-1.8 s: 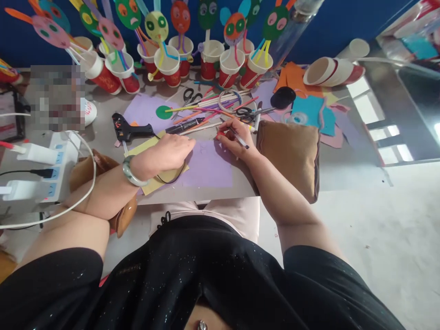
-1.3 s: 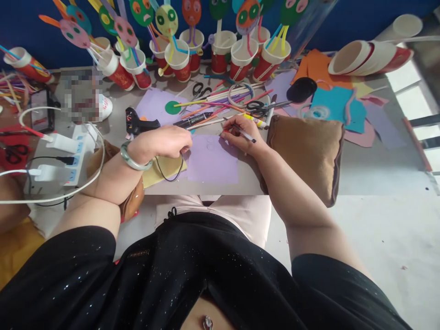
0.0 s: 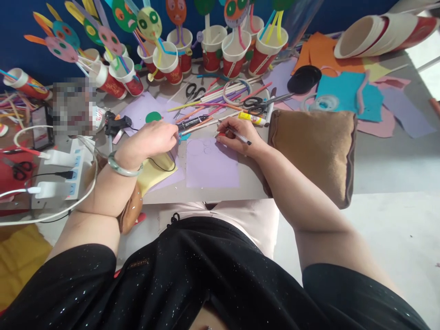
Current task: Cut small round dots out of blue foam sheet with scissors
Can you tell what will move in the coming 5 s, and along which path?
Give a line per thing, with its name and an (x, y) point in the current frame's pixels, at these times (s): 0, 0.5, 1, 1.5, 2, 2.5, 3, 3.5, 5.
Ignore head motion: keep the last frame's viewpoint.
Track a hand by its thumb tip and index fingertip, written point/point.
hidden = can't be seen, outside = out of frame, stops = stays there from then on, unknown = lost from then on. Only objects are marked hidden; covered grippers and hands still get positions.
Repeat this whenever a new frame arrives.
clear pen with black grip: (240, 137) (240, 137) (239, 137) (238, 137) (243, 132) (234, 143) (237, 142) (236, 141) (234, 137)
small blue foam scrap: (184, 138) (184, 138) (184, 138) (195, 125) (180, 99) (213, 142) (213, 142) (214, 141) (204, 126)
left hand: (170, 140)/(174, 142) (176, 135)/(176, 136) (178, 134)/(177, 134) (194, 130)/(189, 129) (187, 109)/(186, 112) (210, 145)/(208, 144) (210, 146)/(209, 146) (214, 144)/(209, 149) (201, 130)/(199, 134)
right hand: (218, 139)/(219, 133) (219, 139)/(219, 134) (219, 139)/(218, 132) (220, 138)/(219, 131) (224, 117)/(219, 120) (209, 148)/(212, 136) (211, 143)/(215, 131) (209, 147)/(215, 134) (222, 136)/(221, 129)

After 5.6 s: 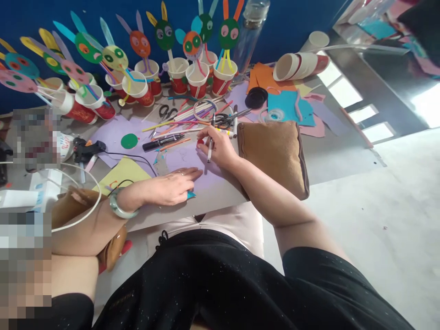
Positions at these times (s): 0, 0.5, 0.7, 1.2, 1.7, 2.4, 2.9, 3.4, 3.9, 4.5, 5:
clear pen with black grip: (210, 148) (241, 127) (227, 133) (217, 144) (216, 147) (230, 176) (218, 184) (214, 183) (218, 183) (214, 184) (214, 178)
small red round cap: (200, 141) (217, 124) (205, 136) (197, 149) (200, 148) (208, 175) (200, 178) (199, 179) (201, 179) (199, 181) (198, 181)
small blue foam scrap: (191, 195) (195, 193) (196, 191) (191, 182) (200, 184) (201, 180) (199, 183) stops
purple paper with drawn circles: (192, 167) (187, 158) (185, 155) (182, 145) stops
right hand: (199, 147)/(197, 139) (217, 122)/(221, 111) (205, 133)/(212, 123) (194, 147)/(202, 137) (193, 148)/(200, 137) (206, 175)/(212, 167) (198, 181)/(201, 174) (198, 182)/(199, 176) (200, 180)/(202, 172) (197, 182)/(201, 173) (198, 185)/(199, 173)

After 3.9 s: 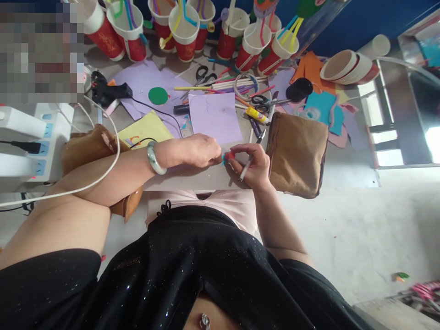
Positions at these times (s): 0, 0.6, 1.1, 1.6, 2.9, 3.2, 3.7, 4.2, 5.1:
clear pen with black grip: (247, 164) (244, 165) (248, 159) (250, 157) (251, 157) (257, 158) (253, 161) stops
left hand: (215, 160)/(212, 165) (215, 158)/(208, 162) (210, 158)/(205, 163) (204, 156)/(204, 163) (211, 158)/(217, 165) (213, 157)/(218, 163) (207, 160)/(225, 160) (211, 162)/(227, 159) (212, 162)/(226, 158)
right hand: (228, 158)/(233, 150) (225, 159)/(232, 151) (225, 162)/(233, 149) (226, 161)/(235, 152) (235, 164)/(236, 153) (245, 160)/(246, 159) (240, 159)/(241, 162) (238, 162)/(241, 164) (234, 161)/(240, 164)

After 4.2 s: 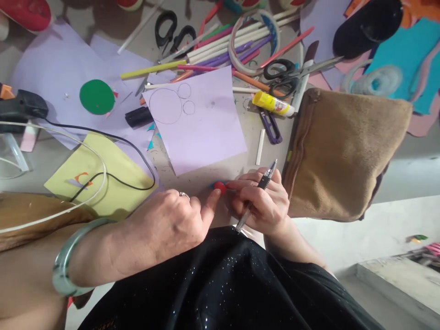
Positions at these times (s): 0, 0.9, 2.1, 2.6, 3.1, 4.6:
clear pen with black grip: (256, 196) (256, 196) (259, 193) (261, 193) (244, 190) (253, 185)
small red round cap: (219, 187) (220, 187) (207, 183) (207, 183) (207, 183) (222, 184)
left hand: (191, 204)/(217, 189) (192, 206)/(217, 188) (194, 208)/(219, 194) (184, 198)/(195, 192) (191, 208)/(194, 206) (186, 200)/(204, 190)
right hand: (235, 191)/(239, 202) (230, 191)/(237, 201) (225, 192)/(234, 202) (220, 194)/(234, 198) (212, 193)/(216, 195) (219, 186)/(234, 192)

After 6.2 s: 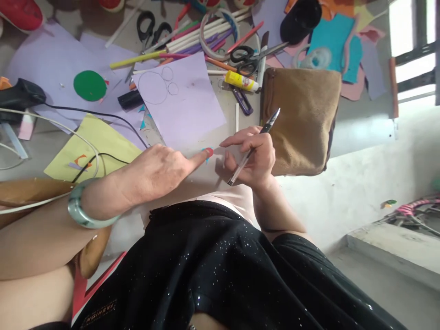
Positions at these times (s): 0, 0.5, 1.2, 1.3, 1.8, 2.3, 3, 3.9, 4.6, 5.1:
clear pen with black grip: (254, 147) (228, 176) (221, 174) (221, 175) (221, 174) (221, 174) (253, 186) (227, 181) (233, 176) (241, 171)
left hand: (183, 161)/(206, 152) (187, 159)/(205, 149) (208, 156)/(203, 155) (207, 155)/(202, 155) (205, 156)/(202, 157) (199, 154)/(202, 156) (196, 151)/(202, 152) stops
right hand: (223, 155)/(236, 152) (212, 176)/(213, 177) (208, 175)/(210, 178) (209, 175)/(210, 178) (211, 174)/(210, 178) (211, 174)/(210, 178) (230, 176)/(224, 170) (209, 171)/(209, 173) (212, 168)/(215, 169) (218, 164)/(222, 166)

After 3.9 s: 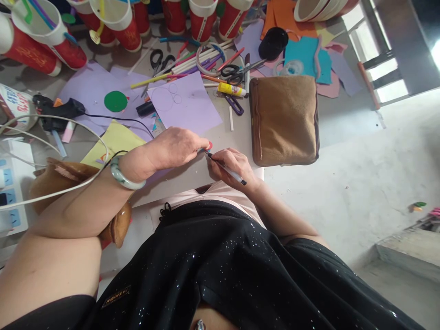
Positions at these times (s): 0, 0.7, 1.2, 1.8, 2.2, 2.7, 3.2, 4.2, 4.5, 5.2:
clear pen with black grip: (227, 169) (232, 165) (239, 159) (241, 149) (244, 138) (238, 122) (223, 113) (219, 113) (231, 114) (215, 178)
left hand: (198, 148)/(207, 149) (199, 148)/(207, 149) (198, 148)/(207, 148) (196, 149)/(208, 148) (192, 155)/(208, 148) (189, 161)/(207, 150) (191, 165)/(210, 149) (190, 165)/(210, 146) (190, 162)/(208, 147) (189, 157)/(208, 147)
right hand: (211, 162)/(211, 162) (214, 159)/(217, 160) (218, 155)/(222, 157) (220, 149)/(225, 150) (219, 143)/(228, 144) (214, 135)/(222, 134) (207, 132)/(215, 128) (207, 134)/(212, 129) (215, 134)/(221, 130) (208, 166)/(205, 171)

